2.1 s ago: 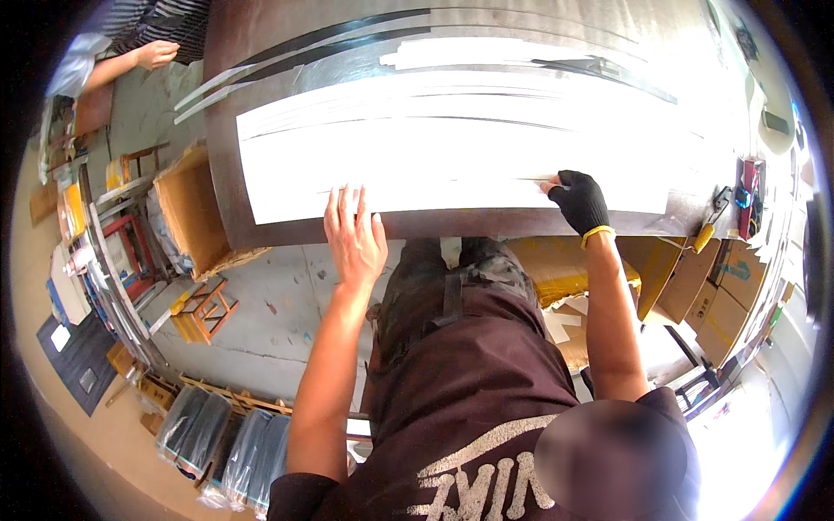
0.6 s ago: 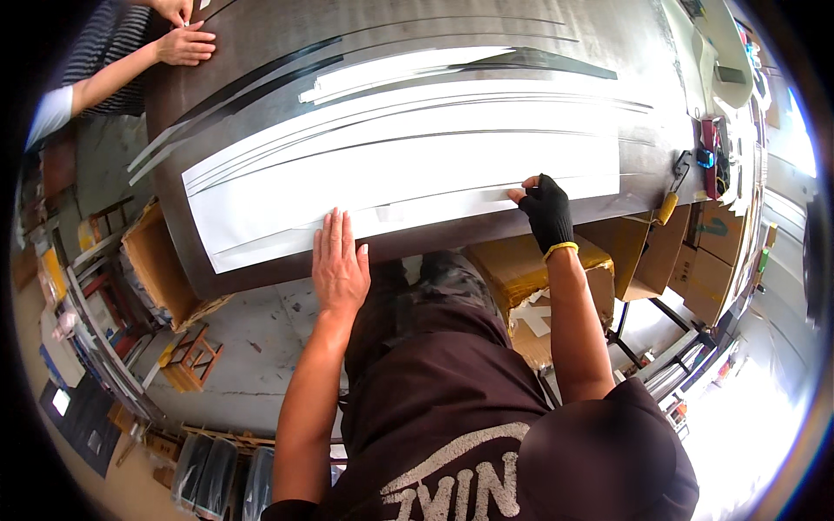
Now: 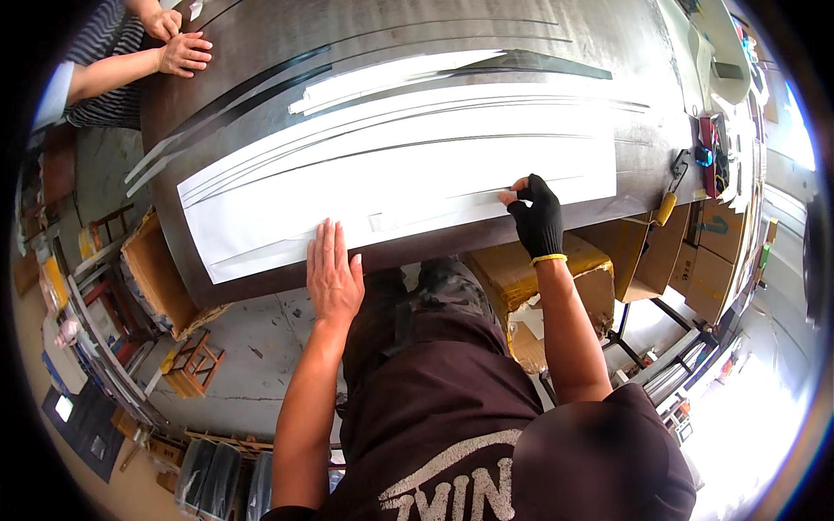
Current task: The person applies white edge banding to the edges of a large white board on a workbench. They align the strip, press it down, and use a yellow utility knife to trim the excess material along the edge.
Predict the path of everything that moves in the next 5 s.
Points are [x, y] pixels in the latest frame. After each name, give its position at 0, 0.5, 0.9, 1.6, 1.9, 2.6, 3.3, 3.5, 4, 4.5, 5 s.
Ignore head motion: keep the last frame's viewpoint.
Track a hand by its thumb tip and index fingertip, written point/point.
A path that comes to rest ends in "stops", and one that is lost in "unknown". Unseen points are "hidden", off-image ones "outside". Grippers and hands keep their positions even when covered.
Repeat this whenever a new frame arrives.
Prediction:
right hand: [502, 193]/[519, 193] [502, 194]/[517, 193] [502, 192]/[517, 193] [499, 193]/[517, 194] [510, 195]/[527, 193] [367, 271]/[364, 221] [486, 223]/[506, 181] [510, 205]/[533, 172] [341, 280]/[302, 253] [300, 296]/[260, 268] [228, 319]/[205, 283]

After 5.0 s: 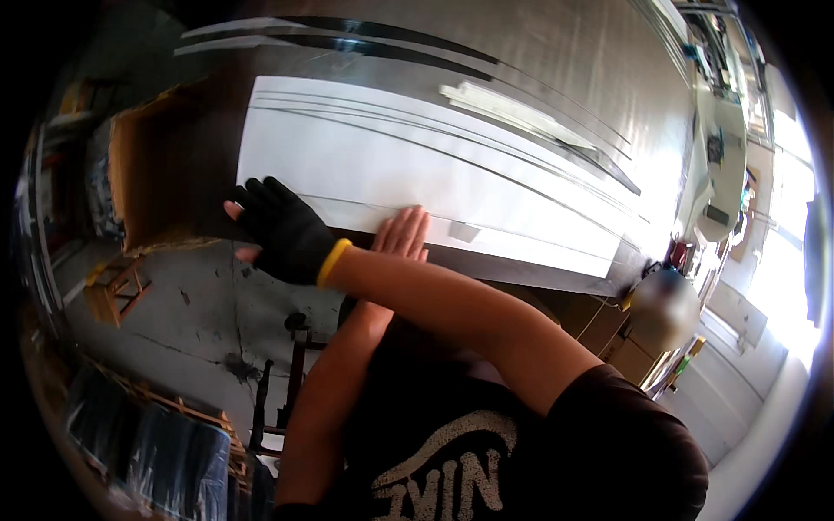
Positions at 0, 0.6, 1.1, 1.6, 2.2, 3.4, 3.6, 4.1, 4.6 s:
tapered white backing paper: [358, 212] [358, 212] [379, 212] [185, 194] hidden hidden hidden hidden hidden
white backing paper strip: [515, 244] [515, 244] [515, 244] [515, 244] [473, 234] stops
left hand: [424, 252]/[426, 215] [407, 244]/[409, 209] [451, 233]/[444, 204] [161, 229]/[152, 221] [217, 213]/[194, 199] [377, 252]/[372, 230] [383, 255]/[381, 231] [405, 260]/[407, 235] [422, 258]/[444, 235]
right hand: [240, 259]/[230, 204] [507, 266]/[538, 236] [520, 270]/[542, 246] [507, 262]/[514, 248] [462, 236]/[467, 235] [451, 232]/[458, 232] [453, 232]/[458, 231] stops

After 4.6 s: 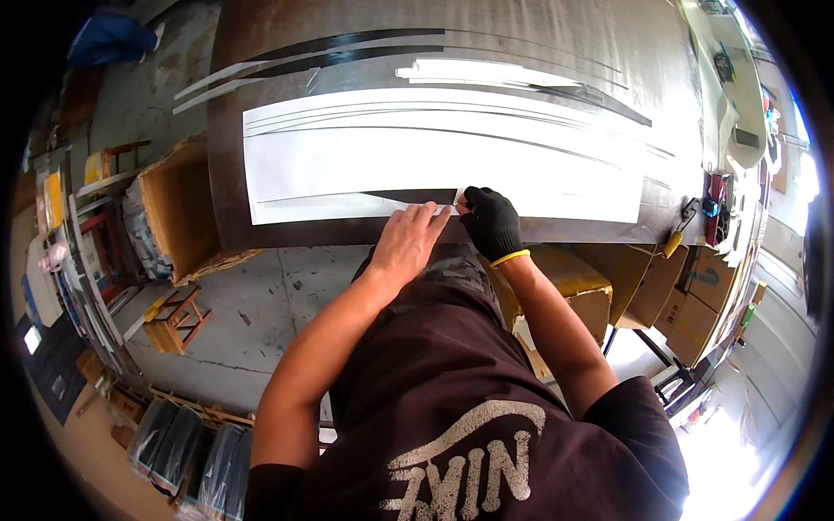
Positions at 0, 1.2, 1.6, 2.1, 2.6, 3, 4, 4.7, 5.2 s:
yellow-handled sealing iron: [680, 228] [680, 228] [680, 228] [680, 228] [680, 228] [681, 232] [485, 229] [592, 221] [505, 223]
white backing paper strip: [461, 197] [464, 196] [578, 203] [593, 336] hidden hidden hidden hidden hidden
left hand: [430, 233]/[446, 208] [435, 232]/[452, 206] [431, 237]/[445, 207] [418, 236]/[424, 207] [411, 239]/[416, 200] [426, 238]/[437, 205] [415, 251]/[423, 212] [395, 270]/[388, 232] [360, 291]/[349, 260]
right hand: [461, 205]/[466, 202] [467, 204]/[471, 203] [619, 220]/[617, 221] [563, 362]/[565, 362] [569, 341]/[566, 342] [658, 236]/[667, 244] [471, 259]/[488, 257] [568, 239]/[570, 247] [489, 251]/[500, 253]

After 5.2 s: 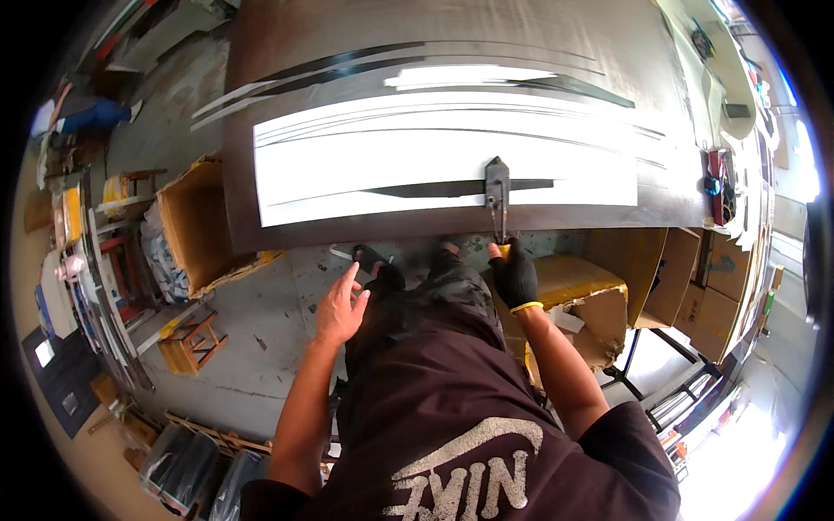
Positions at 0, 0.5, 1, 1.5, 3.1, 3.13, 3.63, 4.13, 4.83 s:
yellow-handled sealing iron: [499, 211] [272, 239] [283, 251] [519, 234] [282, 243] [303, 237] [665, 223] [684, 196] [683, 203]
left hand: [367, 294]/[355, 263] [298, 325]/[284, 304] [307, 320]/[295, 299] [312, 301]/[307, 285] [316, 326]/[318, 322] [316, 324]/[319, 319] [349, 292]/[351, 296] [359, 304]/[359, 297] [382, 305]/[381, 297]
right hand: [490, 246]/[503, 249] [299, 268]/[314, 253] [321, 286]/[338, 271] [507, 256]/[513, 263] [323, 268]/[337, 251] [344, 266]/[359, 248] [649, 234]/[653, 239] [654, 201]/[661, 200] [594, 193]/[593, 189]

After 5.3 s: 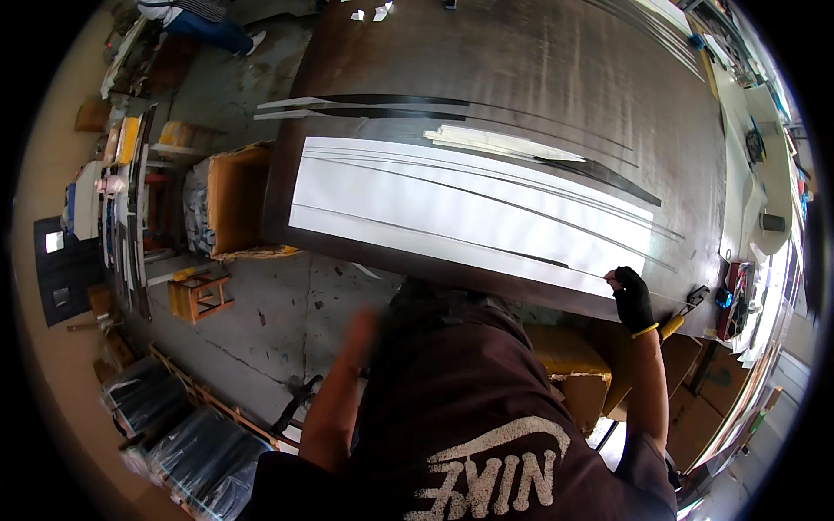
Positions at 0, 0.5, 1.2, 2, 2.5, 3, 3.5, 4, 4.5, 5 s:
tapered black strip with thin rod: [482, 244] [474, 237] [486, 242] [496, 250] [508, 255] [494, 249] [483, 245] [509, 249] [470, 242] [475, 244]
left hand: [379, 311]/[384, 308] [389, 313]/[390, 312] [368, 285]/[367, 282] [417, 237]/[417, 235] [418, 236]/[417, 233] [416, 236]/[414, 231] [408, 229]/[408, 219] [458, 249]/[457, 245] [406, 234]/[405, 232] [312, 220]/[312, 217]
right hand: [614, 282]/[612, 283] [599, 278]/[597, 276] [601, 284]/[600, 281] [428, 245]/[433, 239] [458, 247]/[462, 246] [563, 274]/[568, 274] [547, 274]/[552, 270] [468, 252]/[471, 246] [472, 251]/[477, 248] [475, 251]/[479, 250]

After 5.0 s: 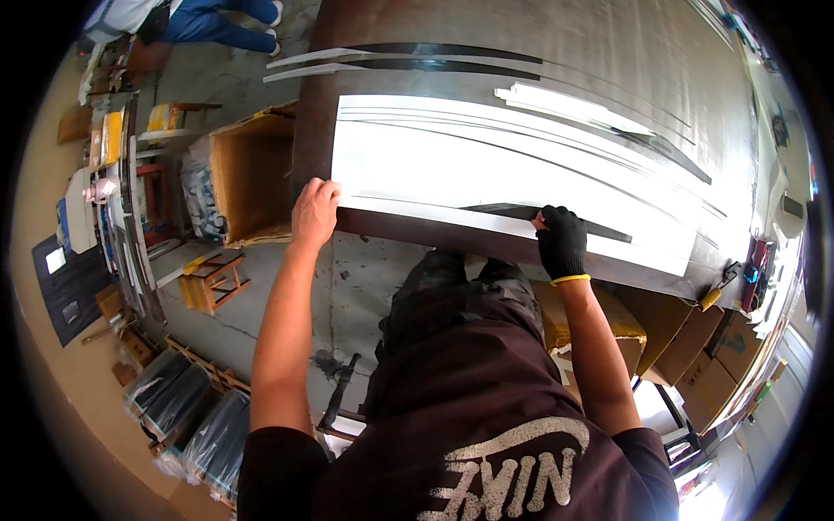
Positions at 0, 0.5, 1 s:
left hand: [337, 197]/[337, 193] [387, 228]/[387, 203] [386, 229]/[387, 203]

